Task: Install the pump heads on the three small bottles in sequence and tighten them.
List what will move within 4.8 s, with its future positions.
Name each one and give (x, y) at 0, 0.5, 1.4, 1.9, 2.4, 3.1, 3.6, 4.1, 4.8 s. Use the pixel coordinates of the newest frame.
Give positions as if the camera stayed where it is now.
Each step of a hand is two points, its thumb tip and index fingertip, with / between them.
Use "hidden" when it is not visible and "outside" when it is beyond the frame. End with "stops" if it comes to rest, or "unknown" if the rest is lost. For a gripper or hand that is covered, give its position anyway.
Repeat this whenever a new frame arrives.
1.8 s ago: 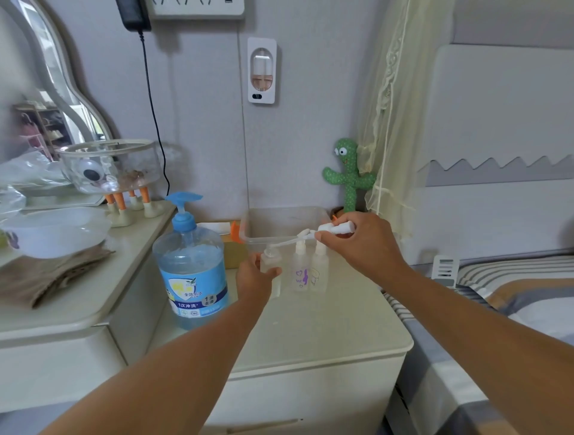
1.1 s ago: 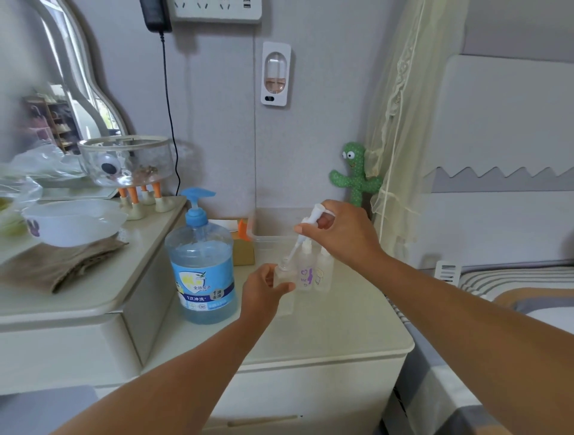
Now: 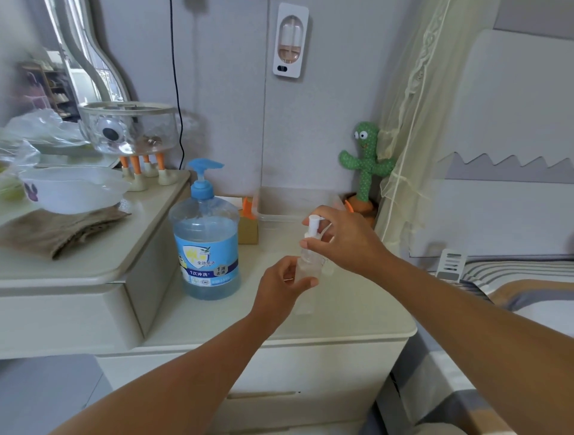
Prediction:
white pump head with tube: (312, 232) (311, 246) (310, 243) (308, 244) (312, 241) (313, 239) (319, 240) stops
left hand: (317, 273)/(308, 260) (316, 279)/(310, 266) (315, 278)/(310, 262) (311, 278)/(309, 262) (312, 273)/(315, 253) (325, 268)/(311, 251) (319, 279)/(321, 263) (325, 276)/(322, 259) (329, 273)/(317, 256)
right hand: (302, 240)/(308, 228) (298, 267)/(307, 231) (299, 259)/(307, 237) (310, 253)/(300, 239) (310, 248)/(306, 233) (311, 248)/(306, 232) (317, 248)/(312, 233) (317, 249)/(317, 237) (309, 243)/(335, 254)

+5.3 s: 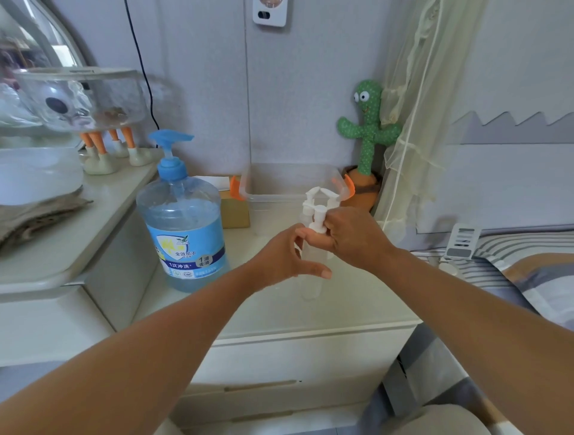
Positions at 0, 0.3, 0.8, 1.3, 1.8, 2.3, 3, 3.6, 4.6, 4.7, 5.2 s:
small plain clear bottle: (312, 268) (310, 270) (310, 268) (311, 269) (304, 262) (307, 263) (303, 265) (296, 263) (282, 195) (281, 197) (281, 201)
white pump head with tube: (317, 222) (315, 222) (315, 222) (320, 230) (315, 223) (313, 224) (309, 218) (298, 224) (281, 165) (279, 168) (280, 173)
left hand: (332, 270)/(325, 240) (329, 270)/(321, 243) (327, 268)/(324, 248) (322, 276)/(334, 265) (325, 256)/(312, 247) (321, 269)/(325, 252) (319, 267)/(311, 243) (308, 253)/(300, 232) (289, 181)/(276, 175) (287, 183)/(276, 179) (284, 189)/(275, 182)
right hand: (302, 229)/(331, 239) (299, 230)/(329, 240) (297, 233)/(329, 240) (294, 242)/(326, 244) (303, 223)/(326, 242) (289, 238)/(323, 238) (292, 221)/(323, 241) (311, 233)/(312, 235) (335, 171)/(334, 168) (335, 172)/(334, 171) (335, 175)/(333, 175)

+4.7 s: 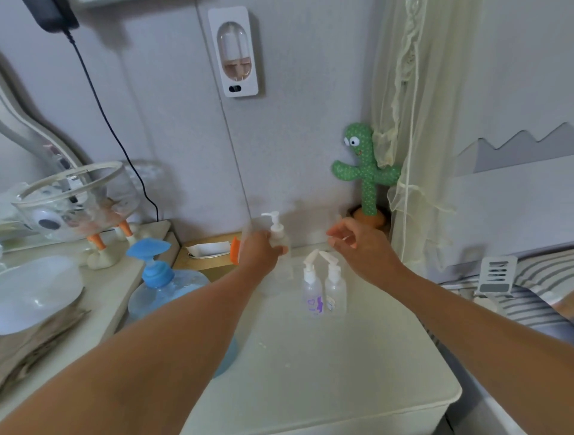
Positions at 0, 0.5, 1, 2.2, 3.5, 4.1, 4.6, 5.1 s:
small pump bottle with purple print: (313, 293) (313, 293) (313, 293) (309, 307) (304, 236) (303, 254) stops
small pump bottle with faint print: (335, 292) (335, 292) (335, 292) (334, 307) (325, 229) (324, 249) stops
left hand: (285, 244)/(274, 238) (283, 249)/(274, 240) (279, 250)/(271, 243) (311, 263)/(307, 269) (303, 207)/(302, 216) (307, 225)/(305, 235) stops
right hand: (330, 236)/(329, 233) (331, 237)/(329, 236) (329, 238)/(327, 235) (328, 271)/(334, 271) (326, 203)/(336, 214) (320, 222)/(330, 231) (321, 224)/(324, 227) (318, 227)/(324, 219)

